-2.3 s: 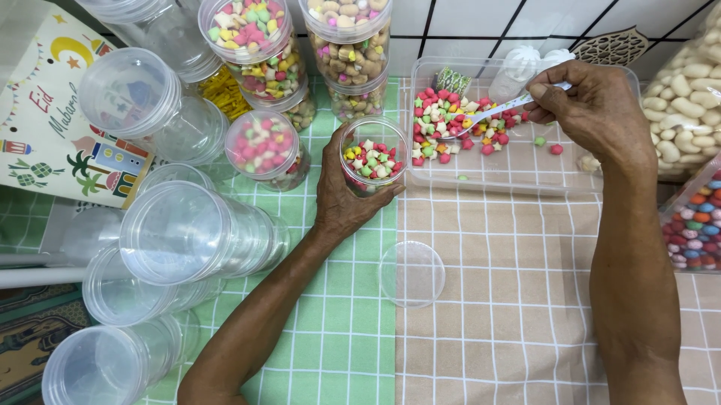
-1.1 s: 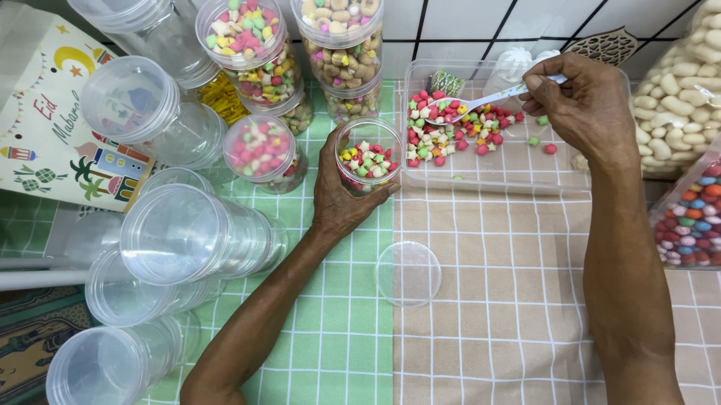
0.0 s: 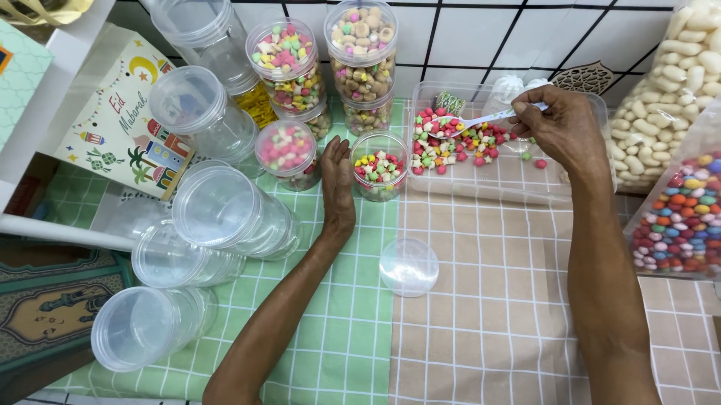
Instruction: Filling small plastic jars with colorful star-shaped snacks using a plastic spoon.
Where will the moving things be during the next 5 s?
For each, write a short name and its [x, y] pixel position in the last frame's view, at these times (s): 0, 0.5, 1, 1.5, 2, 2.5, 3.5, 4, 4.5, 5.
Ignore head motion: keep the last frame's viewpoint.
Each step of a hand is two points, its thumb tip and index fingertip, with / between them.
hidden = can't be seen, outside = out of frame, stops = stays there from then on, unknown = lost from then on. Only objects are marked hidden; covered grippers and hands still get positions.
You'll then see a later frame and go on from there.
white plastic spoon with patterned handle: [480, 119] [488, 125] [487, 112] [482, 103] [487, 101] [481, 106] [550, 113] [520, 109] [512, 108] [449, 115]
left hand: [344, 164]/[336, 137] [399, 195]/[352, 139] [399, 167]/[352, 120] stops
right hand: [516, 105]/[513, 107] [507, 113]/[513, 104] [515, 87]/[511, 92] [519, 70]/[510, 85] [525, 72]/[516, 83] [526, 73]/[515, 82] [583, 86]/[577, 90] [554, 87]/[544, 92] [557, 82]/[548, 92] [497, 95]/[487, 98]

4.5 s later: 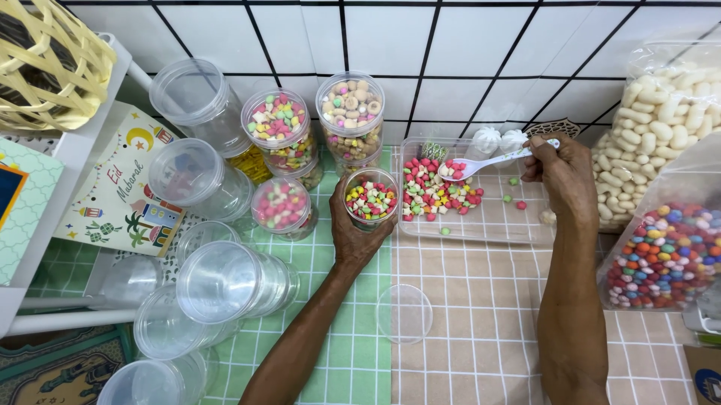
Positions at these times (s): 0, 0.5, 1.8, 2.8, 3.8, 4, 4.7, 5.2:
white plastic spoon with patterned handle: [496, 160] [439, 174] [494, 167] [491, 165] [533, 182] [517, 179] [475, 174] [466, 169]
right hand: [535, 139]/[528, 147] [482, 159]/[473, 160] [527, 149]/[517, 150] [532, 145]/[525, 148] [564, 154]/[567, 155] [552, 155]/[548, 152] [510, 149]/[503, 154] [515, 144]/[505, 149]

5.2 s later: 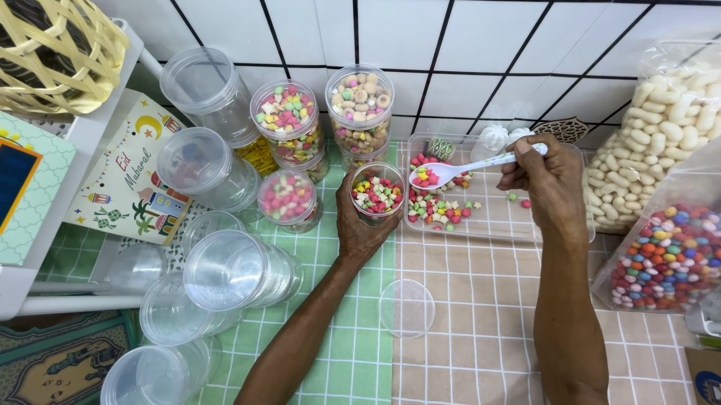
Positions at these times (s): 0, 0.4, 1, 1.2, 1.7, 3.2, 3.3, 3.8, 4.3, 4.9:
white plastic spoon with patterned handle: [473, 165] [425, 180] [527, 178] [513, 178] [471, 179] [427, 180] [452, 170] [523, 164] [489, 163] [487, 160]
right hand: [523, 140]/[512, 145] [451, 186]/[443, 181] [562, 150]/[564, 157] [546, 150]/[540, 154] [494, 154]/[487, 160] [457, 182]/[450, 178] [492, 166]/[484, 164] [560, 143]/[555, 145] [519, 146]/[510, 152] [525, 140]/[517, 148]

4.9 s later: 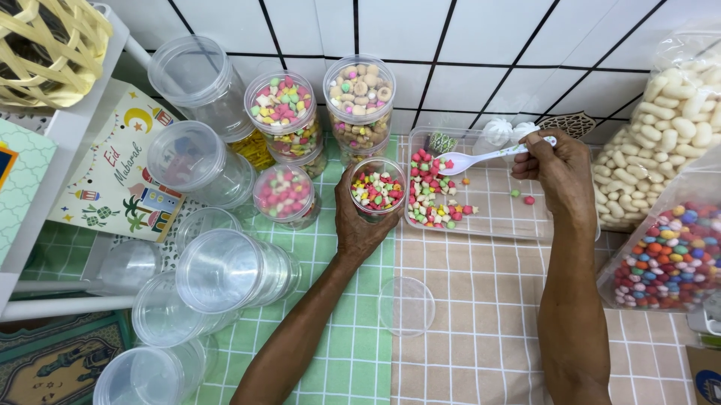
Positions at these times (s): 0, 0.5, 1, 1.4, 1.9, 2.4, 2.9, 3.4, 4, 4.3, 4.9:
white plastic spoon with patterned handle: [491, 155] [492, 153] [420, 184] [511, 180] [471, 182] [482, 165] [426, 180] [498, 195] [471, 182] [479, 169] [413, 198]
right hand: [531, 135]/[522, 143] [539, 132]/[533, 137] [449, 179]/[443, 177] [544, 154]/[543, 153] [495, 154]/[490, 157] [531, 136]/[523, 145] [459, 192]/[453, 186] [522, 159]/[521, 176] [502, 148]/[498, 154] [523, 137]/[516, 143] [429, 202]/[422, 197]

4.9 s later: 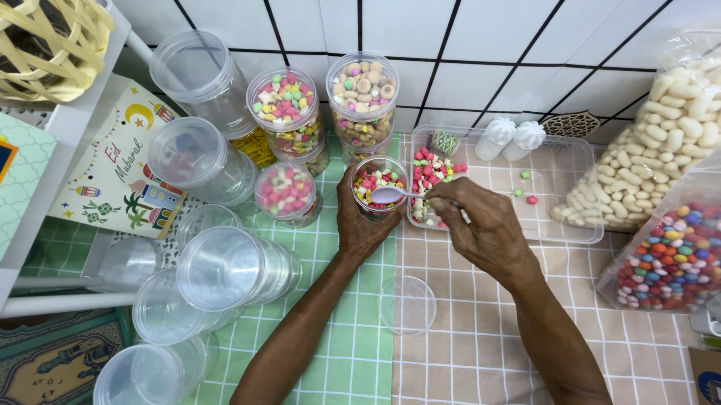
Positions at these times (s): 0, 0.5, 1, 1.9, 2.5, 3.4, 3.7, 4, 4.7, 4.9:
white plastic spoon with patterned handle: [415, 196] [403, 196] [403, 185] [484, 175] [500, 188] [488, 192] [487, 192] [487, 193] [495, 193] [477, 194]
right hand: [431, 200]/[424, 195] [417, 205]/[409, 200] [421, 201]/[412, 196] [507, 152]/[509, 158] [526, 154]/[525, 163] [510, 162]/[503, 162] [511, 162]/[503, 161] [512, 162]/[503, 160] [518, 160]/[511, 164] [503, 162]/[494, 165]

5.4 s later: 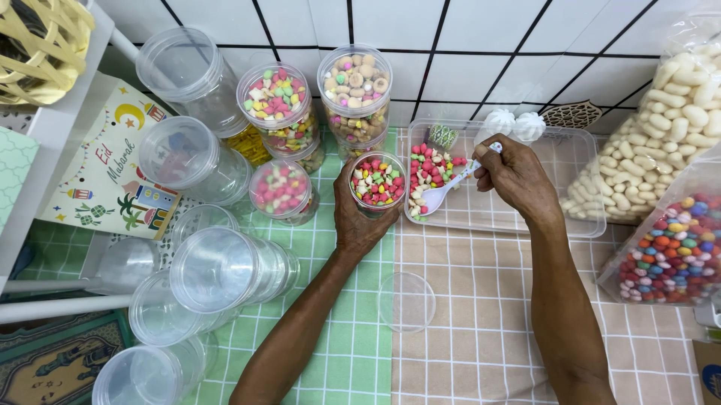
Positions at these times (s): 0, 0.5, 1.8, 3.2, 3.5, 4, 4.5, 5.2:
white plastic spoon with patterned handle: [456, 180] [457, 177] [470, 160] stops
right hand: [480, 146]/[473, 158] [486, 140]/[480, 151] [507, 130]/[499, 137] [500, 132]/[493, 139] stops

